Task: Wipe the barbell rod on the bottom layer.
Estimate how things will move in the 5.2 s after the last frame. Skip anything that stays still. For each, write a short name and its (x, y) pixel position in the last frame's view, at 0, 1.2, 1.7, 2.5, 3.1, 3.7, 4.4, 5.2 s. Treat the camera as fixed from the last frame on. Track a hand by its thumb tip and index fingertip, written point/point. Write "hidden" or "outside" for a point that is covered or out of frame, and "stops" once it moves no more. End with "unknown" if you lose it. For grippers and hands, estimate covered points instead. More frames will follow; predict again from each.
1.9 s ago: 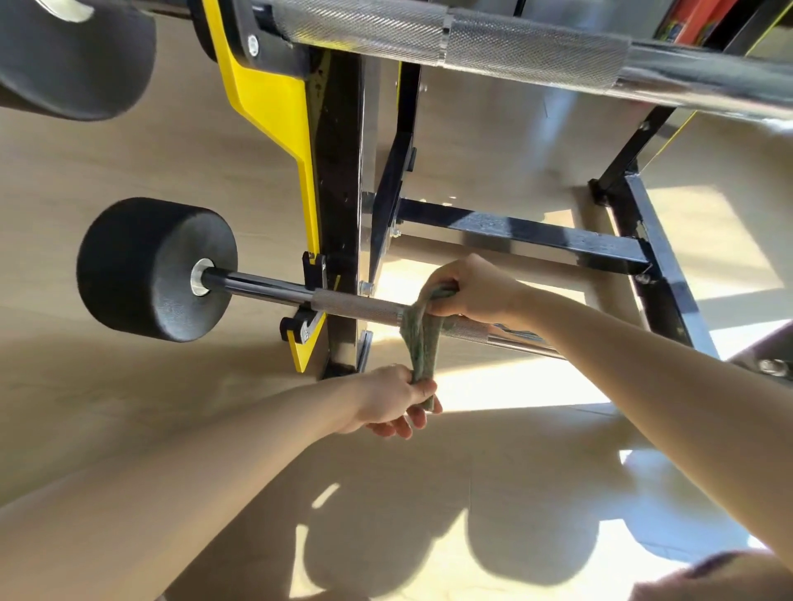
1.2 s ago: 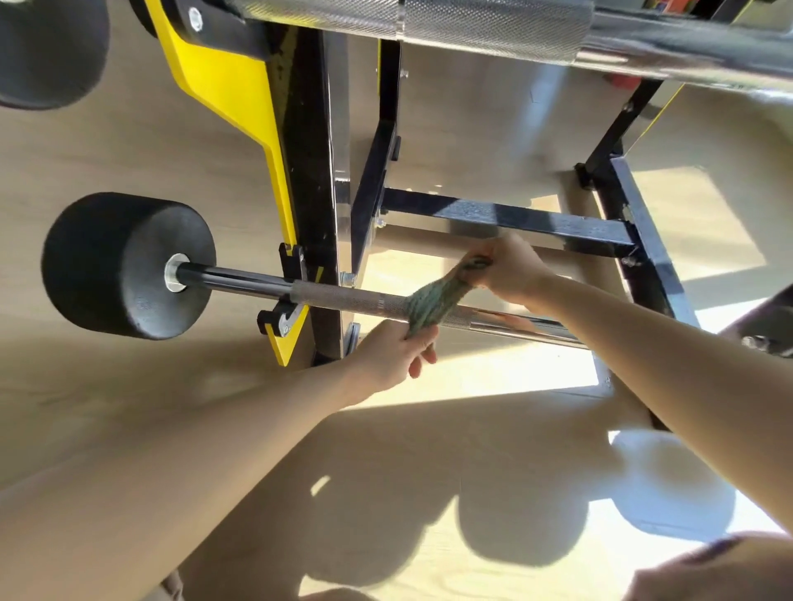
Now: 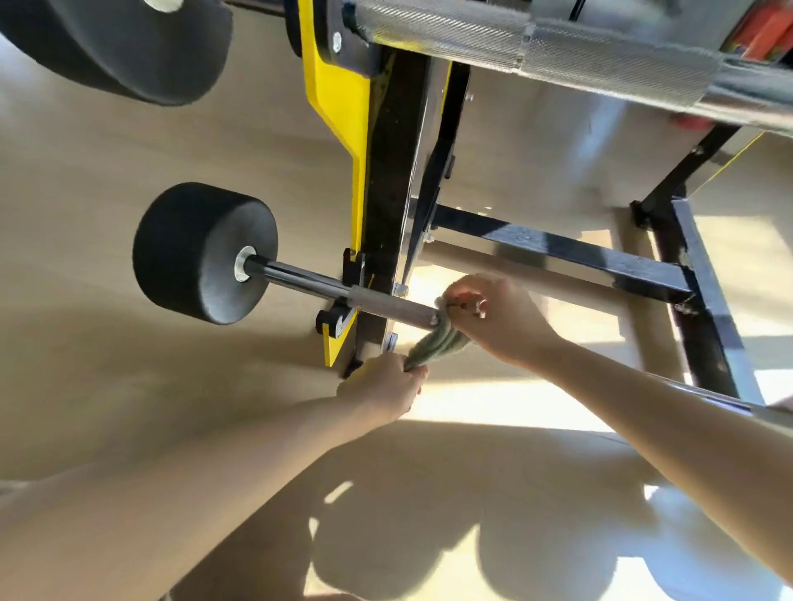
green striped rag: (439, 338) (350, 321) (349, 315) (402, 325) (466, 345) (456, 335) (477, 336) (495, 346)
left hand: (428, 360)/(417, 387) (326, 278)/(333, 271) (331, 275)/(333, 272) (379, 302)/(392, 296) (437, 315)/(445, 301) (441, 313)/(445, 301) (461, 331)/(437, 310) (452, 336)/(456, 310)
right hand: (454, 304)/(444, 299) (338, 295)/(336, 291) (345, 300)/(344, 292) (418, 327)/(406, 307) (495, 344)/(488, 330) (467, 349)/(473, 322) (467, 338)/(488, 329) (473, 355)/(488, 343)

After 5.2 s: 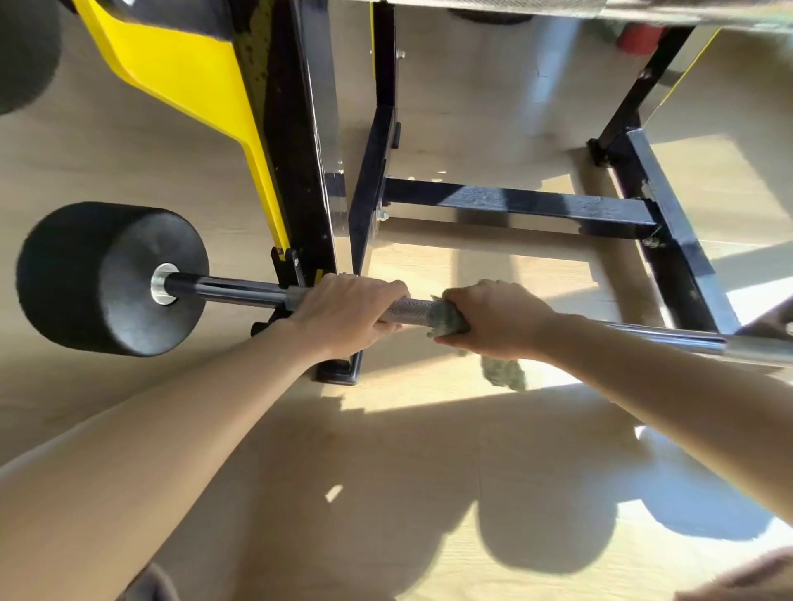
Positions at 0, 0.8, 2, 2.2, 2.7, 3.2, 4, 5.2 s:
green striped rag: (456, 322) (394, 314) (384, 322) (331, 314) (396, 319) (425, 317) (326, 314) (679, 346)
left hand: (408, 321)/(409, 292) (364, 304)/(387, 283) (280, 268)/(299, 285) (276, 264)/(292, 287) (262, 257)/(286, 281) (399, 317)/(415, 278) (317, 315)/(319, 296) (686, 344)/(656, 340)
right hand: (435, 337)/(449, 320) (378, 323)/(390, 291) (419, 325)/(363, 279) (361, 319)/(296, 282) (424, 328)/(376, 277) (446, 336)/(435, 278) (331, 314)/(329, 280) (714, 339)/(693, 328)

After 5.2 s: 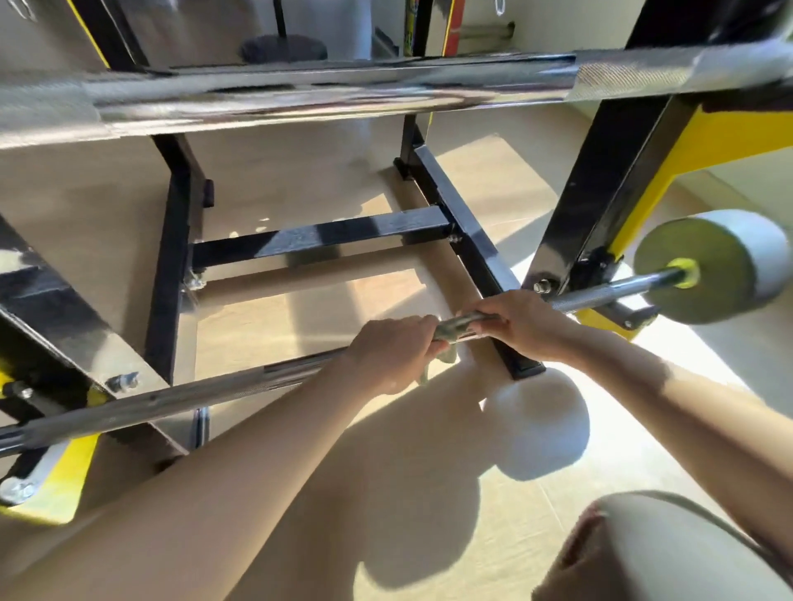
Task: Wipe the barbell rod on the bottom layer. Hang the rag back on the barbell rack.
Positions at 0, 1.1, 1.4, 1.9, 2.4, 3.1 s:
green striped rag: (449, 337) (550, 375) hidden hidden hidden hidden
left hand: (446, 337)/(432, 338) (515, 310)/(517, 310) unknown
right hand: (470, 323)/(458, 317) (584, 446)/(536, 350) unknown

